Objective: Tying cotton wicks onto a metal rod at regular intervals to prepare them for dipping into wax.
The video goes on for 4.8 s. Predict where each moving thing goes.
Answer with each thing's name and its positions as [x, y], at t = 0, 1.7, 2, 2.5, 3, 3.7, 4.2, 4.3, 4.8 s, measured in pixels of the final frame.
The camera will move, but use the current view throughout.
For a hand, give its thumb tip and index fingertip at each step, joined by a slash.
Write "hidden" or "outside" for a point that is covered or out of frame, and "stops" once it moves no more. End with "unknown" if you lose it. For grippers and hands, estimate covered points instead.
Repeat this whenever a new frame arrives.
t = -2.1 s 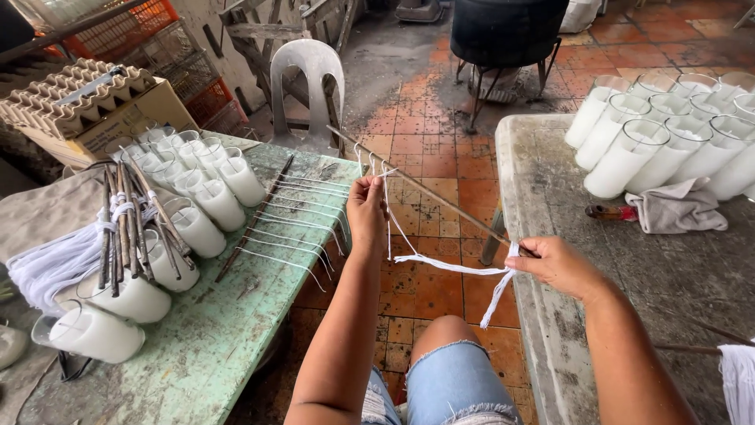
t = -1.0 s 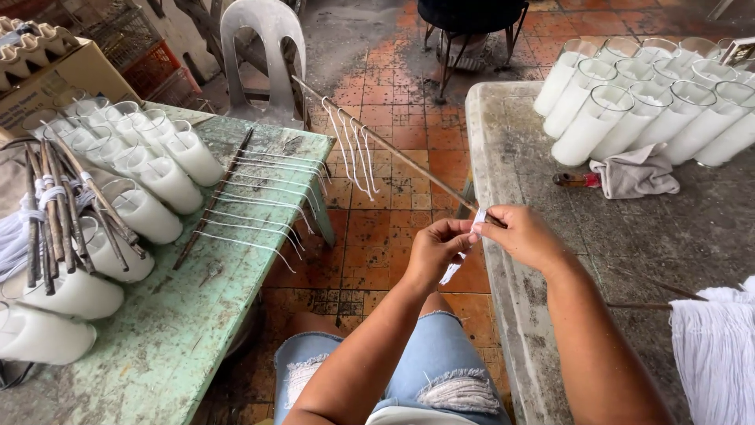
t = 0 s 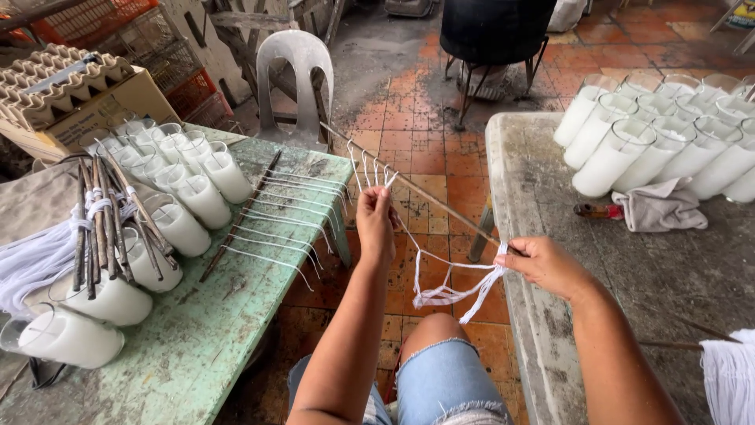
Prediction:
thin metal rod with hanging wicks: [420, 190] [439, 185] [441, 180] [429, 178] [429, 155] [408, 182] [416, 179] [420, 174] [422, 173]
small bunch of white cotton wicks: [486, 286] [502, 281] [509, 263] [490, 267] [501, 255] [488, 274] [481, 276] [482, 274] [498, 253]
left hand: [383, 192]/[385, 193] [704, 396]/outside [530, 285]/[552, 307] [493, 253]/[502, 248] [490, 253]/[492, 252] [436, 211]/[440, 214] [398, 188]/[403, 192] [413, 195]/[419, 199] [490, 253]/[491, 258]
right hand: [501, 261]/[512, 273] [512, 251]/[522, 265] [511, 252]/[524, 262] [501, 246]/[504, 258] stops

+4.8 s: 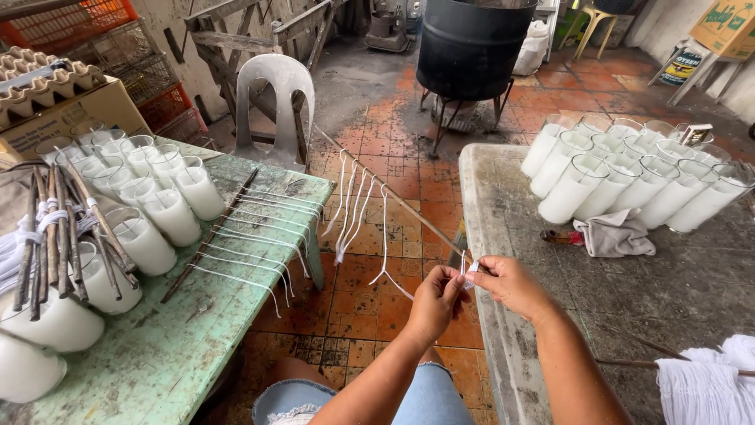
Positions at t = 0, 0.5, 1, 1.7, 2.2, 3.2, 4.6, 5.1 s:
small bunch of white cotton wicks: [468, 277] [465, 283] [455, 308] [456, 308] [455, 300] [449, 305] stops
left hand: [461, 277]/[461, 282] [457, 275]/[454, 282] [409, 233]/[402, 231] [376, 233]/[379, 227] [431, 289]/[429, 279] [377, 208]/[382, 210] [416, 237]/[421, 243] [384, 281]/[389, 287]

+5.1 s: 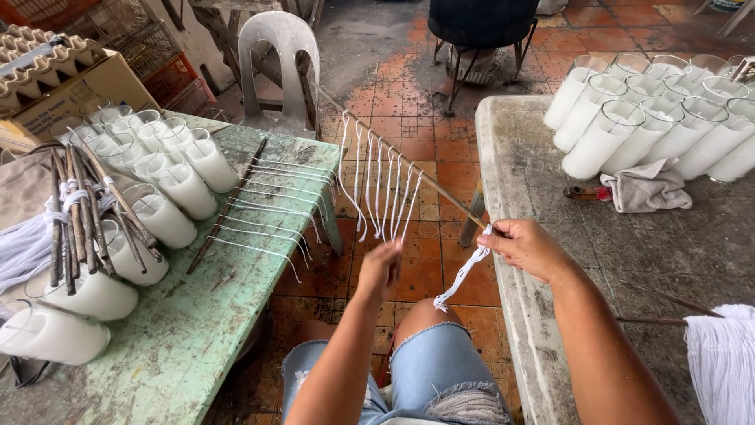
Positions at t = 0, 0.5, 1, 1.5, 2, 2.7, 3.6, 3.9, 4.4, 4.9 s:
thin metal rod with hanging wicks: [403, 159] [413, 138] [407, 129] [405, 125] [403, 122] [409, 115] [387, 139] [389, 139] [393, 152] [419, 141]
small bunch of white cotton wicks: [467, 269] [466, 256] [464, 253] [469, 249] [471, 246] [473, 246] [468, 243] [469, 242] [455, 247] [462, 266]
left hand: [399, 246]/[404, 252] [461, 247]/[457, 242] [469, 237]/[468, 234] [472, 239]/[469, 237] [477, 242]/[472, 239] [479, 238]/[471, 235] [455, 222]/[450, 216] [466, 218]/[458, 220] [413, 186]/[413, 193] [386, 292]/[390, 289]
right hand: [481, 239]/[485, 248] [483, 233]/[489, 242] [483, 232]/[487, 239] [480, 232]/[484, 238] [479, 231]/[482, 236] [483, 229]/[482, 233] [472, 241]/[470, 240] [472, 240]/[470, 240] [474, 244]/[474, 246] [483, 232]/[491, 241]

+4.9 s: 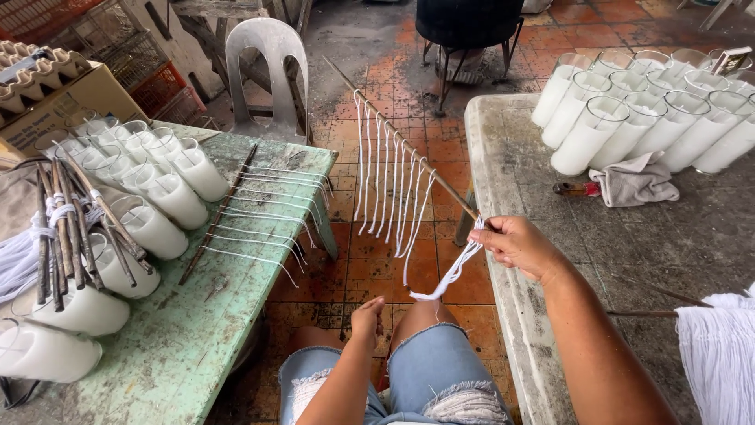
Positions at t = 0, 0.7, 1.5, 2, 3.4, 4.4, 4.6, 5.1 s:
thin metal rod with hanging wicks: [407, 144] [397, 131] [377, 169] [379, 155] [382, 140] [368, 150] [363, 154] [383, 132]
small bunch of white cotton wicks: [455, 268] [466, 244] [451, 265] [444, 252] [449, 244] [448, 247] [445, 249] [439, 245]
left hand: [382, 295]/[386, 293] [469, 243]/[461, 239] [403, 215]/[406, 218] [384, 286]/[386, 284] [416, 226]/[419, 226] [432, 212]/[434, 217] [425, 215]/[428, 219] [384, 312]/[387, 311]
right hand: [475, 233]/[483, 242] [471, 232]/[481, 243] [459, 249]/[460, 253] [473, 228]/[464, 226] [469, 229]/[471, 235] [460, 234]/[460, 240] [458, 236]/[457, 241] [478, 214]/[465, 219]

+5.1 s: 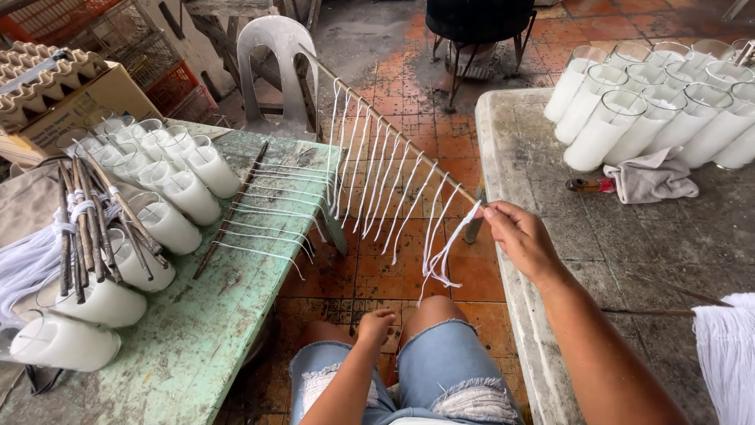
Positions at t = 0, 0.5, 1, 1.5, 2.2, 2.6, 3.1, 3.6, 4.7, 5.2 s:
thin metal rod with hanging wicks: [394, 129] [375, 154] [360, 163] [379, 157] [372, 144] [391, 138] [366, 144] [357, 154] [357, 155] [363, 161]
small bunch of white cotton wicks: [449, 242] [460, 228] [437, 224] [463, 223] [458, 235] [454, 250] [454, 226] [454, 234] [455, 236] [468, 240]
left hand: [394, 309]/[397, 308] [458, 213]/[463, 213] [443, 208]/[448, 216] [467, 236]/[465, 238] [432, 227]/[434, 231] [377, 300]/[379, 300] [444, 236]/[445, 230] [456, 242]/[452, 253] [444, 237]/[450, 242] [455, 245]/[463, 243]
right hand: [490, 211]/[476, 216] [480, 223]/[470, 234] [467, 226]/[469, 222] [470, 228]/[471, 228] [470, 224]/[468, 231] [479, 219]/[479, 228] [463, 225]/[461, 231] [457, 232]/[455, 233] [470, 218]/[466, 234] [490, 214]/[472, 208]

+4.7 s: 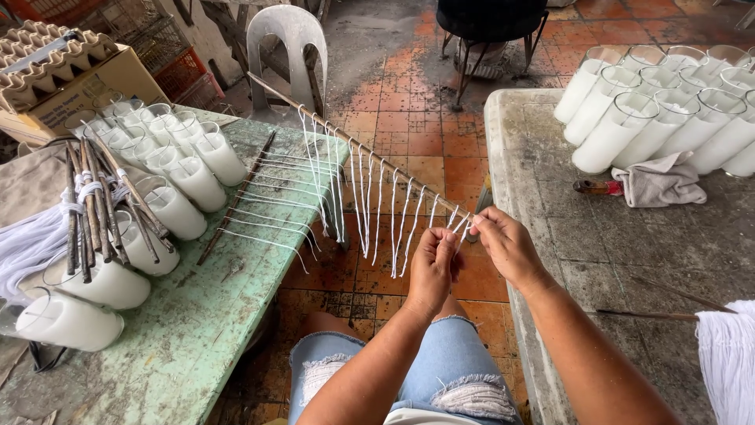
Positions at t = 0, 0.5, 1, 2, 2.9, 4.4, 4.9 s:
thin metal rod with hanging wicks: [366, 148] [372, 154] [412, 131] [406, 145] [377, 177] [379, 192] [388, 183]
small bunch of white cotton wicks: [461, 234] [474, 238] [480, 256] [479, 264] [474, 261] [477, 265] [480, 267]
left hand: [450, 234]/[456, 239] [461, 243]/[468, 241] [431, 309]/[436, 318] [460, 335]/[459, 330] [448, 250]/[478, 206] [295, 220]/[308, 176] [330, 221]/[338, 179]
right hand: [477, 217]/[472, 232] [498, 213]/[480, 206] [531, 197]/[531, 199] [527, 202]/[516, 206] [509, 211]/[496, 210] [517, 210]/[505, 213] [520, 207]/[509, 211]

